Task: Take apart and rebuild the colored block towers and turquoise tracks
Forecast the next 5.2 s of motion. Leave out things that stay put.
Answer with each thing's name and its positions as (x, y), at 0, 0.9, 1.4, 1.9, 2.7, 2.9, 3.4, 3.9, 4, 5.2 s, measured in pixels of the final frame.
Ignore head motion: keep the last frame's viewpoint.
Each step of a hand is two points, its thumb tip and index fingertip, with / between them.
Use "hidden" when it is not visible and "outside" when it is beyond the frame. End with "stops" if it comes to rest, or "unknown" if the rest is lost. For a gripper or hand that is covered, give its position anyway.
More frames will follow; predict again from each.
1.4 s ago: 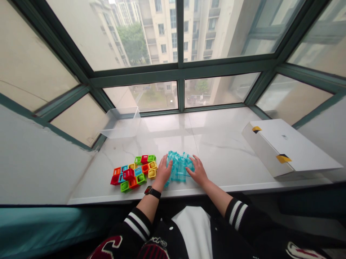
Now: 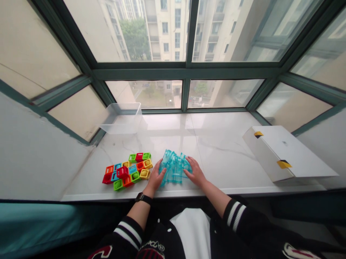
pile of turquoise track pieces: (175, 167) (175, 168) (175, 168) (175, 168) (175, 168) (174, 167) (181, 168) (185, 169) stops
left hand: (165, 168)/(162, 159) (181, 189)/(176, 198) (179, 189)/(176, 197) (179, 191)/(175, 199) (164, 173)/(163, 164) (167, 170)/(164, 161) (173, 169)/(173, 163) (172, 172)/(171, 163) (172, 177)/(170, 166) (177, 181)/(174, 167)
right hand: (185, 170)/(186, 158) (206, 177)/(203, 171) (206, 177)/(203, 175) (207, 177)/(203, 175) (199, 169)/(198, 162) (185, 168)/(185, 158) (192, 164)/(189, 159) (202, 168)/(202, 162) (205, 176)/(205, 170) (205, 182)/(200, 176)

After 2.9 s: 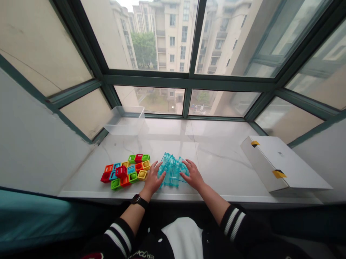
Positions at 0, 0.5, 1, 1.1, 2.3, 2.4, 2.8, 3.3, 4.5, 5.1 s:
pile of turquoise track pieces: (172, 170) (179, 171) (182, 172) stops
gently curved turquoise track piece: hidden hidden hidden hidden (193, 181) (195, 178) (212, 164) (228, 159) (225, 159) (225, 159)
left hand: (164, 172)/(162, 163) (170, 172)/(171, 166) (170, 175)/(169, 166) (170, 179)/(168, 169) (174, 184)/(172, 170) stops
right hand: (182, 172)/(183, 162) (189, 168)/(187, 163) (199, 173)/(200, 167) (201, 181)/(202, 175) (202, 187)/(197, 180) (202, 186)/(199, 179) (217, 179)/(212, 172) (225, 168)/(229, 166) stops

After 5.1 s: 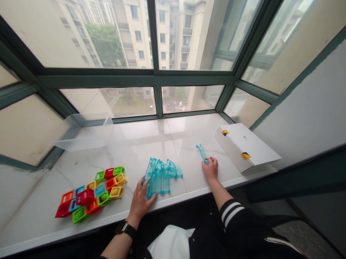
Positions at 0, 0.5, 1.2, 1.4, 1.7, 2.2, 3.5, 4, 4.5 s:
pile of turquoise track pieces: (162, 176) (162, 176) (159, 177) (158, 178) stops
left hand: (154, 191)/(150, 178) (154, 192)/(150, 179) (150, 191)/(146, 179) (150, 191)/(146, 179) (150, 191)/(145, 179) (150, 190)/(144, 179) (147, 190)/(146, 182) (160, 188)/(158, 179) (166, 186)/(165, 184)
right hand: (204, 162)/(205, 159) (204, 166)/(206, 162) (171, 173)/(170, 170) (171, 172)/(169, 172) (174, 170)/(171, 172) (176, 172)/(172, 175) (176, 171)/(173, 176) (173, 172)/(171, 176) (169, 184)/(165, 180)

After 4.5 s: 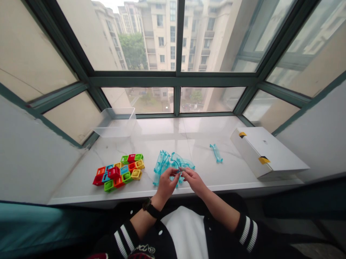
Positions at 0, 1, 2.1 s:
curved turquoise track piece: (177, 161) (195, 155) (206, 152)
left hand: (179, 173)/(179, 172) (188, 176)/(188, 168) (182, 175)/(184, 173)
right hand: (182, 172)/(178, 169) (198, 166)/(196, 166) (208, 160)/(205, 158)

